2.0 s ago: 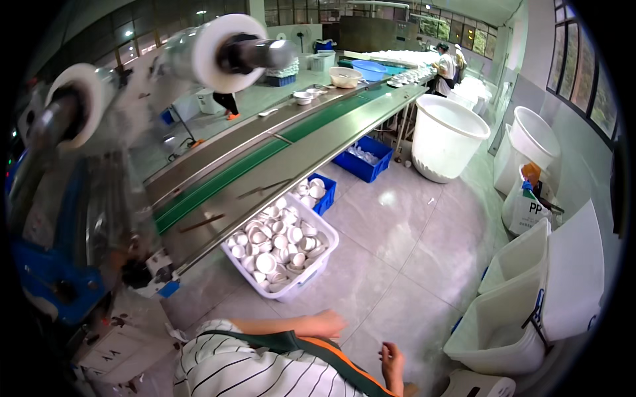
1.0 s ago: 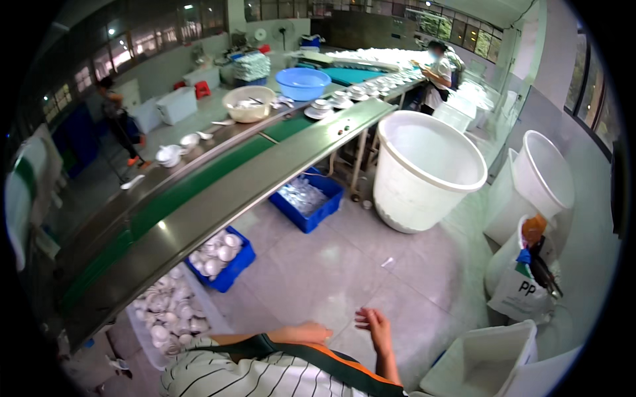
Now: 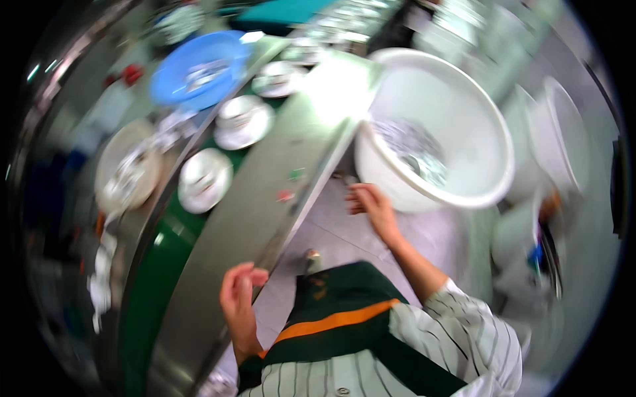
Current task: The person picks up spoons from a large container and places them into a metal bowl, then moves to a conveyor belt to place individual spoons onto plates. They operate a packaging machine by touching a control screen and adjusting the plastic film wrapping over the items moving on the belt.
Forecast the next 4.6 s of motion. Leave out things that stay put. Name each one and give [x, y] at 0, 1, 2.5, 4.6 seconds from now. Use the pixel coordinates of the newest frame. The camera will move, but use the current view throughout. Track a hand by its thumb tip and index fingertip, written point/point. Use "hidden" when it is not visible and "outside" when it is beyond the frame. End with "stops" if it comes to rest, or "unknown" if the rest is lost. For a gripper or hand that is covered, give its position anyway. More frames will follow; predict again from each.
metal bowl of spoons: hidden [401, 182] [418, 157] [207, 335]
left hand: [246, 277]/[251, 266] [415, 153]/[413, 151] [401, 182]/[398, 184] [212, 361]/[218, 348]
right hand: [359, 191]/[352, 188] [409, 196]/[414, 199] [423, 167]/[421, 158] [200, 260]/[199, 260]

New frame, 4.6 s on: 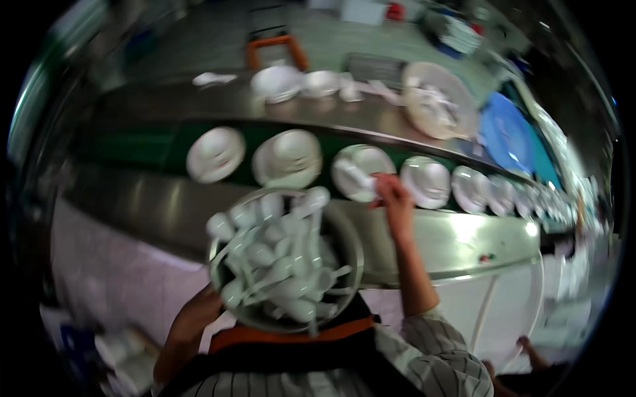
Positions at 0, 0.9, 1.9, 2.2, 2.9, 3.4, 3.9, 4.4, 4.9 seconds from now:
metal bowl of spoons: [286, 260] [271, 268] [276, 269] stops
white soup spoon: [356, 177] hidden [244, 181] stops
white soup spoon: hidden [206, 255] [198, 200] [206, 173] [168, 176] stops
white soup spoon: hidden hidden hidden hidden [327, 190] [299, 178] [299, 178] [299, 178] [309, 176]
white soup spoon: hidden hidden hidden hidden hidden [303, 260] [312, 257] [388, 184] [397, 191]
left hand: [239, 280]/[249, 269] [237, 320]/[232, 292] [187, 196]/[184, 187] [188, 169]/[191, 169] [236, 212]/[232, 208] [252, 233]/[249, 223] [264, 260]/[263, 246] [247, 304]/[251, 289] [255, 255]/[254, 243]
right hand: [347, 193]/[340, 191] [276, 181]/[269, 174] [332, 221]/[328, 199] [335, 265]/[332, 243] [358, 185]/[357, 185] [308, 245]/[292, 233] [341, 258]/[330, 249] [400, 193]/[403, 190] [343, 181]/[344, 173]

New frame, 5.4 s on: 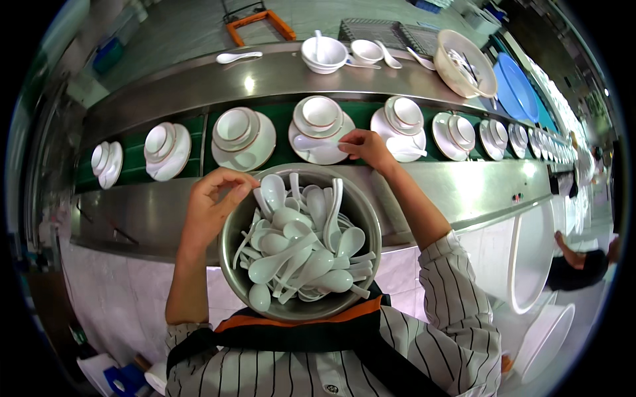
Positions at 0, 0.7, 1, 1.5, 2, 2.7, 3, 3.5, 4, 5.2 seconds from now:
metal bowl of spoons: [300, 242] [298, 247] [322, 240] [404, 229] [450, 228] [482, 212] [490, 209] [493, 207] [494, 207] [503, 204]
white soup spoon: hidden hidden hidden hidden [475, 223] [529, 139] [495, 147] stops
left hand: [243, 189]/[245, 187] [239, 199]/[242, 195] [271, 184]/[276, 182] [368, 173]/[361, 175] [429, 172]/[421, 172] [470, 169]/[461, 168] [481, 168]/[472, 169] [483, 165]/[475, 168] [485, 165]/[476, 166] [500, 173]/[490, 166]
right hand: [338, 147]/[340, 146] [386, 262]/[386, 259] [363, 299]/[366, 300] [459, 259]/[454, 260] [474, 235]/[476, 212] [518, 141]/[520, 133] [494, 144]/[495, 133] [522, 192]/[522, 183] [529, 195]/[529, 185] [527, 194]/[526, 184]

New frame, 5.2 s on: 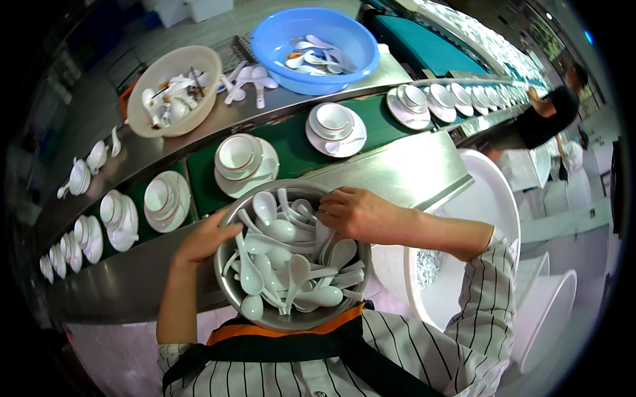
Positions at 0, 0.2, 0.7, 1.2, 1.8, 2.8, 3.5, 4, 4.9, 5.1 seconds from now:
metal bowl of spoons: [292, 256] [300, 246] [361, 213] [399, 201] [416, 188] [416, 188] [416, 188] [416, 188] [412, 190] [421, 188]
white soup spoon: [323, 230] [341, 233] [405, 184] [396, 120] [412, 115] stops
white soup spoon: hidden hidden hidden hidden [436, 171] [439, 109] stops
white soup spoon: hidden hidden hidden hidden hidden [444, 190] [469, 115] [459, 110] hidden hidden
left hand: [241, 226]/[248, 210] [244, 227]/[254, 208] [315, 183]/[320, 177] [366, 169]/[365, 164] [418, 209]/[415, 195] [425, 207]/[423, 197] [427, 197]/[419, 190] [434, 196]/[427, 191] [385, 202]/[371, 186] [394, 194]/[380, 180]
right hand: [342, 232]/[326, 219] [361, 226]/[343, 211] [432, 173]/[429, 160] [416, 118]/[418, 117] [457, 161]/[455, 153] [441, 189]/[434, 171] [471, 117]/[470, 118] [469, 108]/[466, 112] [460, 183]/[460, 163] [453, 186]/[455, 150]

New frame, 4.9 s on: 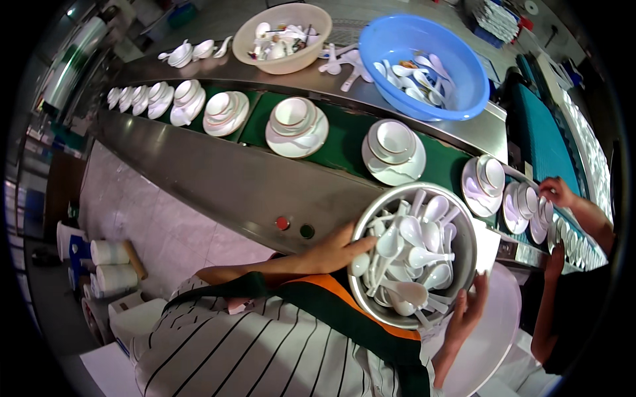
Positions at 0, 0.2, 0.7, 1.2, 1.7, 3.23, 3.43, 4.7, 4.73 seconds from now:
metal bowl of spoons: [412, 255] [425, 262] [425, 260] [437, 264] [433, 266] [435, 264] [434, 267] [430, 259] [436, 262]
white soup spoon: hidden hidden [451, 259] [513, 241] [494, 256] [516, 232] [528, 252] [442, 246] [449, 250]
left hand: [376, 241]/[382, 220] [391, 243]/[395, 223] [386, 240]/[392, 226] [411, 223]/[423, 194] [431, 224]/[437, 219] [421, 208]/[431, 190] [424, 210]/[431, 192] [430, 203]/[428, 196] [430, 201]/[429, 195]
right hand: [463, 292]/[482, 274] [453, 287]/[483, 256] [462, 276]/[466, 267] [500, 265]/[504, 258] [489, 273]/[495, 266] [505, 253]/[504, 249] [521, 266]/[524, 264] [440, 297]/[446, 269] [446, 291]/[449, 271]

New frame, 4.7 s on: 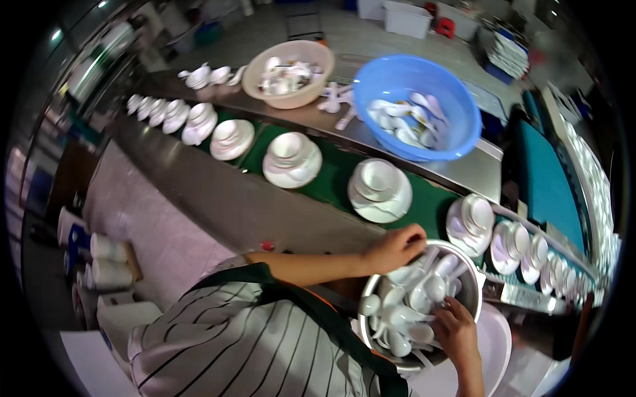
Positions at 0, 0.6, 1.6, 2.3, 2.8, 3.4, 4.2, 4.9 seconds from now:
metal bowl of spoons: [420, 303] [311, 300] hidden hidden hidden hidden hidden hidden
left hand: [418, 246]/[418, 239] [229, 274]/[232, 268] [109, 251]/[109, 248] [100, 189]/[102, 187] [97, 166]/[99, 165] [106, 138]/[110, 136] [115, 115]/[118, 109] [115, 116]/[118, 109]
right hand: [432, 330]/[435, 311] [310, 271]/[304, 252] [101, 236]/[102, 237] [108, 184]/[111, 185] [93, 158]/[94, 157] [104, 114]/[106, 114] [113, 63]/[112, 61] [114, 78]/[113, 74]

